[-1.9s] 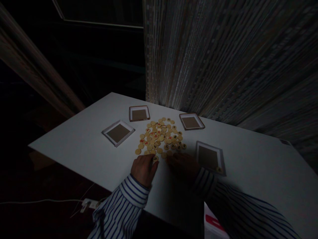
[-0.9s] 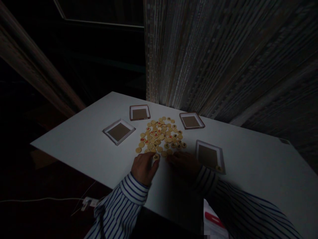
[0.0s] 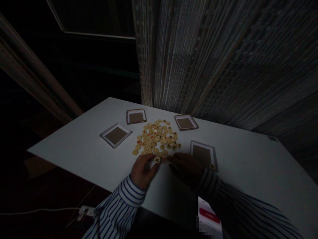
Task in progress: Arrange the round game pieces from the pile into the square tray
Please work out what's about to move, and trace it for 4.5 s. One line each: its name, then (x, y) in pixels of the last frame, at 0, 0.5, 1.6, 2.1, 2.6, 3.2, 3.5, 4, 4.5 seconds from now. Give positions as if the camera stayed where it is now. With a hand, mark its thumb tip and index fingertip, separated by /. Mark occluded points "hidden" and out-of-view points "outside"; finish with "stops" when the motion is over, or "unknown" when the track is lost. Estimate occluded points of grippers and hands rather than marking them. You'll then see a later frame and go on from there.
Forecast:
round wooden chess piece: (157, 160) (172, 161) (196, 165) (204, 162) (209, 157) (212, 154) (213, 155) (215, 156) (217, 158)
left hand: (156, 164)/(155, 157) (170, 165)/(170, 158) (194, 170)/(195, 162) (199, 164)/(200, 160) (206, 158)/(207, 156) (209, 154)/(211, 153) (209, 155)/(210, 153) (207, 155)/(209, 156) (199, 152)/(199, 151)
right hand: (171, 166)/(167, 161) (180, 167)/(174, 159) (200, 172)/(195, 166) (209, 167)/(206, 161) (214, 162)/(212, 158) (216, 159)/(214, 155) (214, 161)/(213, 152) (213, 161)/(212, 152) (217, 159)/(214, 154)

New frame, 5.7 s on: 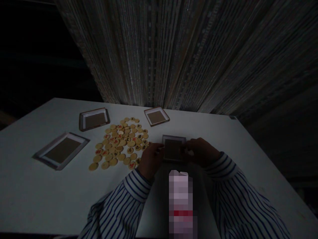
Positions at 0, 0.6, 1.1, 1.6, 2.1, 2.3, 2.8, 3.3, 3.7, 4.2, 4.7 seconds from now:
right hand: (183, 155)/(180, 152) (179, 155)/(179, 156) (177, 155)/(178, 156) (178, 156)/(178, 157) (178, 155)/(179, 158) (179, 155)/(179, 158) (180, 155)/(179, 159) (179, 156)/(179, 160) (179, 155)/(178, 159) (185, 154)/(184, 157) (185, 154)/(184, 157)

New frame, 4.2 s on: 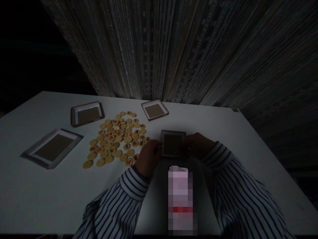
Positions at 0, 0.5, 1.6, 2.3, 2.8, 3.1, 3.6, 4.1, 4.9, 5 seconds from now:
left hand: (160, 148)/(163, 144) (159, 148)/(163, 144) (159, 148)/(163, 144) (160, 148)/(163, 144) (160, 150)/(163, 145) (160, 150)/(163, 145) (159, 148)/(161, 145) (159, 150)/(162, 148) (133, 162)/(136, 161) (125, 162)/(129, 160)
right hand: (185, 150)/(183, 153) (184, 150)/(183, 153) (180, 151)/(178, 155) (186, 142)/(183, 142) (190, 154)/(187, 145) (189, 154)/(185, 146) (197, 147)/(193, 145) (198, 147)/(195, 146) stops

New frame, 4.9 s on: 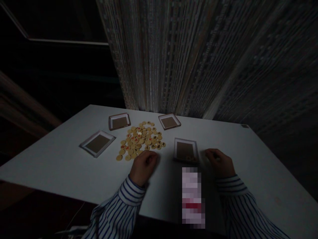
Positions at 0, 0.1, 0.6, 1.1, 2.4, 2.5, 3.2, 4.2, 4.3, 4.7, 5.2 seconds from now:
left hand: (156, 157)/(157, 157) (151, 155)/(152, 155) (131, 151)/(132, 150) (126, 152)/(127, 149) (116, 152)/(119, 150) (114, 151)/(117, 150) (112, 151)/(116, 150) (116, 151)/(119, 150) stops
right hand: (206, 152)/(205, 153) (206, 152)/(204, 152) (193, 152)/(192, 151) (181, 152)/(178, 153) (138, 147)/(136, 146) (137, 147)/(136, 146) (140, 147)/(140, 148) (135, 151)/(139, 149) stops

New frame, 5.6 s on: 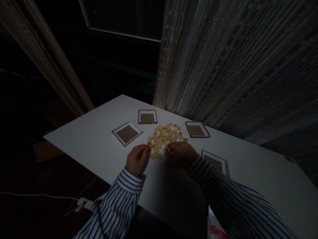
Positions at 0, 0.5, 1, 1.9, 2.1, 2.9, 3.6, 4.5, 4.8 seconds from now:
round wooden chess piece: (167, 149) (172, 158) (176, 165) (184, 177) (186, 178) (194, 178) (208, 177) (219, 171) (225, 168)
left hand: (147, 149)/(149, 148) (161, 158)/(162, 156) (172, 166)/(174, 165) (184, 174)/(183, 172) (185, 175)/(186, 176) (196, 178)/(195, 177) (204, 177)/(205, 176) (217, 169)/(218, 169) (213, 165)/(214, 164)
right hand: (167, 152)/(169, 151) (170, 161)/(173, 162) (177, 168)/(177, 168) (187, 181)/(185, 176) (189, 183)/(188, 178) (200, 185)/(197, 179) (211, 185)/(207, 176) (222, 177)/(218, 170) (226, 171)/(222, 166)

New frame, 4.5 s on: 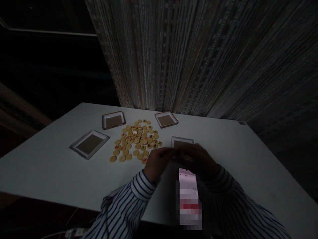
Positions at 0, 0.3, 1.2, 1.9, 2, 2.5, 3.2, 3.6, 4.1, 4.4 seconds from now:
round wooden chess piece: (176, 153) (183, 149) (184, 146) (182, 149) hidden hidden hidden hidden hidden hidden
right hand: (178, 157)/(176, 152) (183, 151)/(180, 148) (185, 150)/(182, 148) (182, 153)/(181, 154) (182, 153)/(180, 154) (179, 154)/(179, 155) (180, 154)/(179, 156) (180, 154)/(180, 157) stops

